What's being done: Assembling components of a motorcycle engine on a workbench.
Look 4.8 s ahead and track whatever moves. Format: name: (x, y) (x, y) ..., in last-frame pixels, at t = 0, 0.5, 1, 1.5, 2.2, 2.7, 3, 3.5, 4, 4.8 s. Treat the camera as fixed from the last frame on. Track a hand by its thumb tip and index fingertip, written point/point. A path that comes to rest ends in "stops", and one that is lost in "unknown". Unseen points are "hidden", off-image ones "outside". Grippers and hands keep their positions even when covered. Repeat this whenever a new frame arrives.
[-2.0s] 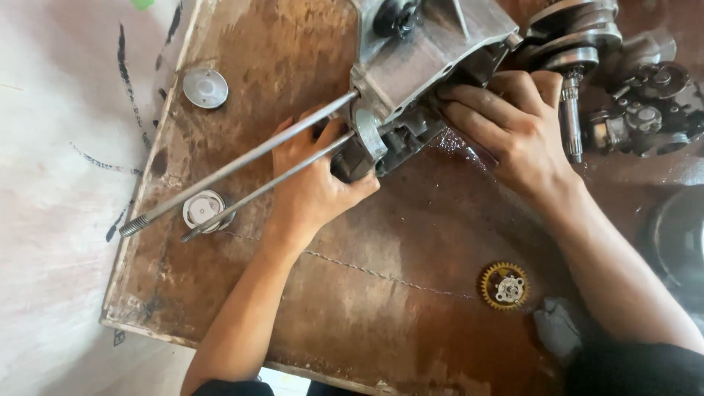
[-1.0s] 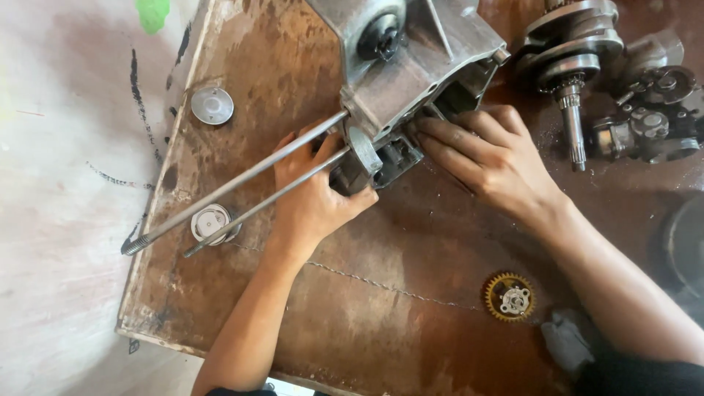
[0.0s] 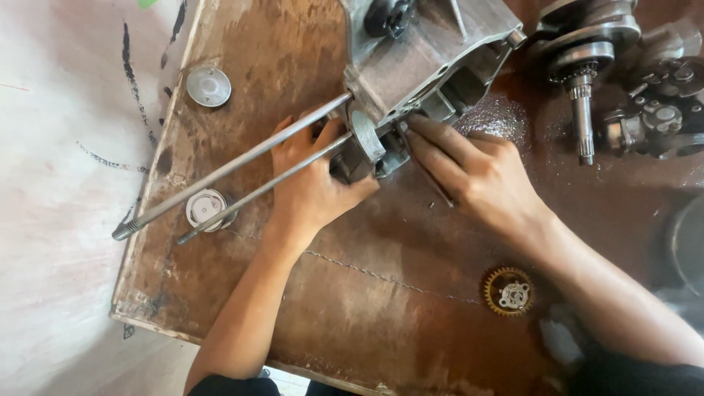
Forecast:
folded sandpaper sheet: (427, 169) (440, 164) (446, 157) (441, 151) (447, 152) (443, 156) (438, 163) (455, 158) (446, 163) (458, 163)
right hand: (438, 145)/(419, 124) (446, 139)/(431, 118) (444, 146)/(435, 116) (439, 145)/(429, 121) (440, 150)/(433, 124) (440, 151)/(419, 120) (443, 163)/(415, 125) (451, 150)/(431, 114) (435, 148)/(427, 119) (453, 144)/(436, 113)

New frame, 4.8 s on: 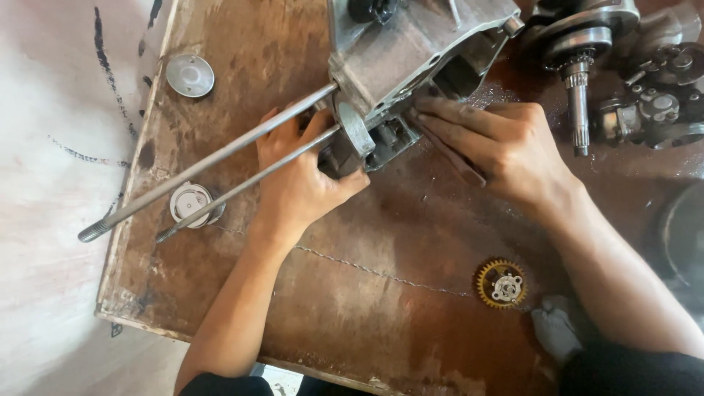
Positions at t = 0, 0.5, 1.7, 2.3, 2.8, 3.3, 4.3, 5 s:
grey engine crankcase with long studs: (405, 64) (408, 66) (405, 65) (418, 69) (425, 60) stops
folded sandpaper sheet: (451, 156) (427, 166) (435, 144) (385, 193) (402, 172) (377, 176) (376, 191) (404, 203)
left hand: (361, 172)/(336, 109) (362, 173)/(338, 112) (363, 173)/(338, 113) (370, 176)/(334, 107) (370, 177)/(338, 111) (375, 179)/(337, 105) (376, 180)/(342, 103) (371, 178)/(342, 108)
right hand: (447, 137)/(429, 104) (435, 139)/(416, 110) (436, 138)/(412, 114) (390, 174)/(364, 137) (379, 159)/(360, 138) (390, 161)/(367, 133) (385, 166)/(368, 143) (396, 187)/(369, 162)

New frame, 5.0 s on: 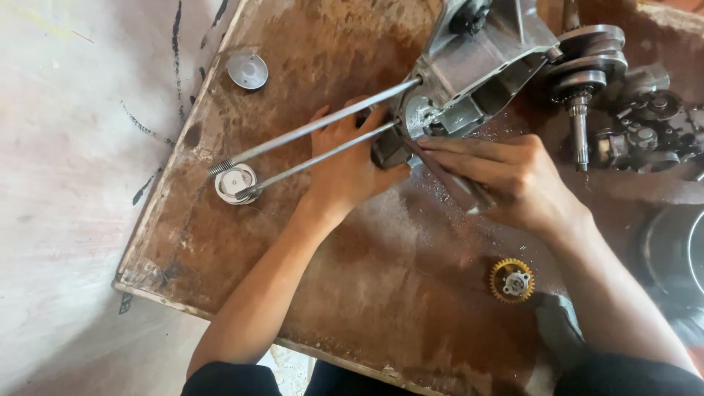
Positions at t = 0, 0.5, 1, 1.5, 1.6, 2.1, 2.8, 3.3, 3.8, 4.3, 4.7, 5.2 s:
folded sandpaper sheet: (451, 180) (437, 155) (429, 158) (435, 176) (446, 183) (425, 160) (397, 165) (388, 144) (389, 142) (394, 152) (391, 147) (402, 156)
left hand: (405, 170)/(387, 106) (405, 167)/(387, 108) (410, 168)/(387, 100) (409, 169)/(387, 109) (407, 170)/(387, 112) (408, 159)/(391, 111) (399, 148)/(388, 98) (411, 161)/(396, 107) (413, 165)/(397, 105) (412, 167)/(402, 115) (410, 169)/(394, 113) (405, 171)/(396, 118)
right hand: (442, 168)/(425, 143) (440, 130)/(428, 117) (431, 148)/(415, 121) (433, 166)/(416, 137) (437, 174)/(423, 149) (442, 161)/(426, 128) (420, 183)/(414, 133) (412, 168)/(421, 111) (442, 148)/(427, 110) (448, 165)/(430, 121) (452, 166)/(431, 116) (451, 172)/(436, 128)

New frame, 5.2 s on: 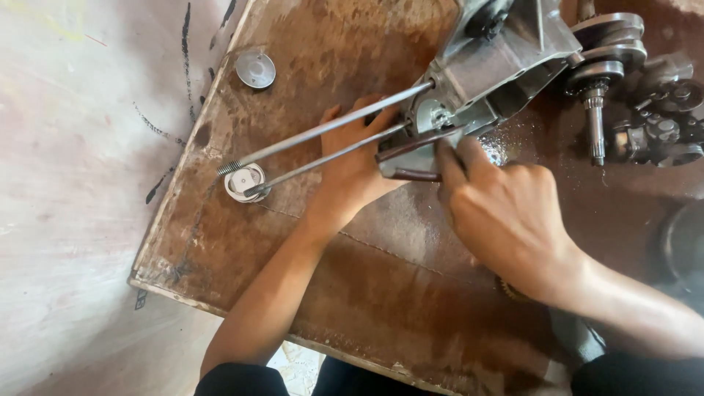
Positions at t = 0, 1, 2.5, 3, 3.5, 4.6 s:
grey engine crankcase with long studs: (486, 75) (485, 70) (471, 81) (468, 81) (465, 81) (478, 81)
folded sandpaper sheet: (416, 157) (402, 138) hidden hidden (696, 190) (457, 145)
left hand: (417, 172)/(410, 119) (421, 171)/(407, 111) (411, 165)/(398, 113) (411, 163)/(400, 118) (411, 168)/(399, 112) (412, 175)/(394, 113)
right hand: (465, 173)/(451, 129) (466, 150)/(451, 113) unknown

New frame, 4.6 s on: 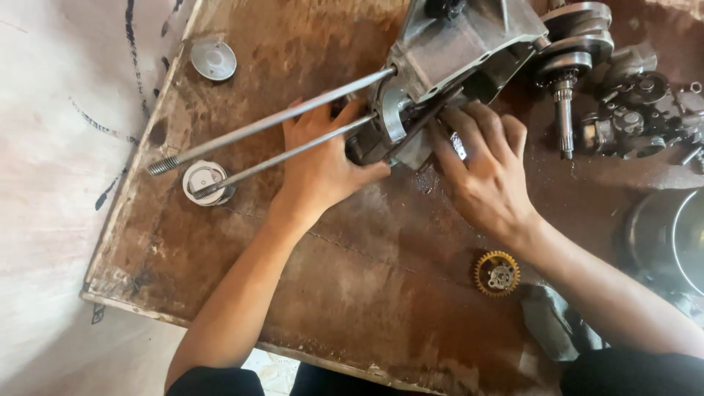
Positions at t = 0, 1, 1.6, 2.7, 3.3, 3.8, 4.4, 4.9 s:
grey engine crankcase with long studs: (449, 68) (448, 68) (442, 65) (442, 66) (439, 70) stops
folded sandpaper sheet: (429, 136) (447, 105) (457, 99) (473, 94) (454, 115) (440, 120) (502, 102) (474, 117)
right hand: (446, 141)/(442, 111) (443, 128)/(439, 101) (453, 116)/(437, 93) (452, 134)/(452, 85) (458, 138)/(450, 92) (440, 139)/(443, 100) (515, 74)/(495, 84) (486, 87)/(477, 87)

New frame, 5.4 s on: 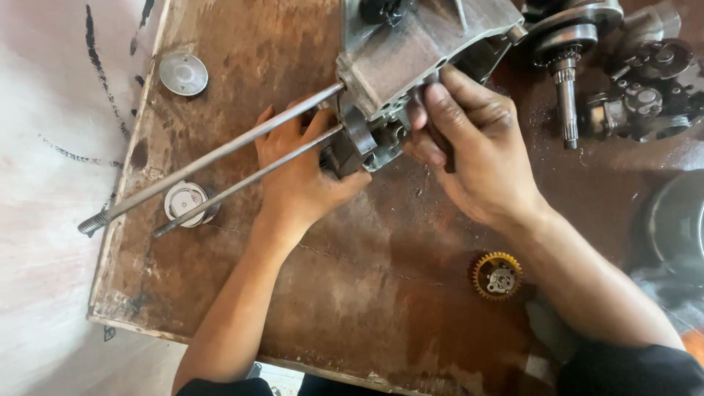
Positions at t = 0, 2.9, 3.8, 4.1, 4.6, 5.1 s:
folded sandpaper sheet: (438, 126) (679, 172) (418, 124) (452, 96) (474, 96) (469, 74)
left hand: (366, 178)/(334, 103) (360, 177)/(335, 117) stops
right hand: (445, 86)/(426, 93) (648, 189)/(641, 145) (424, 155)/(406, 113) (448, 135)/(436, 97) (486, 147)/(469, 97) (480, 105)/(465, 60)

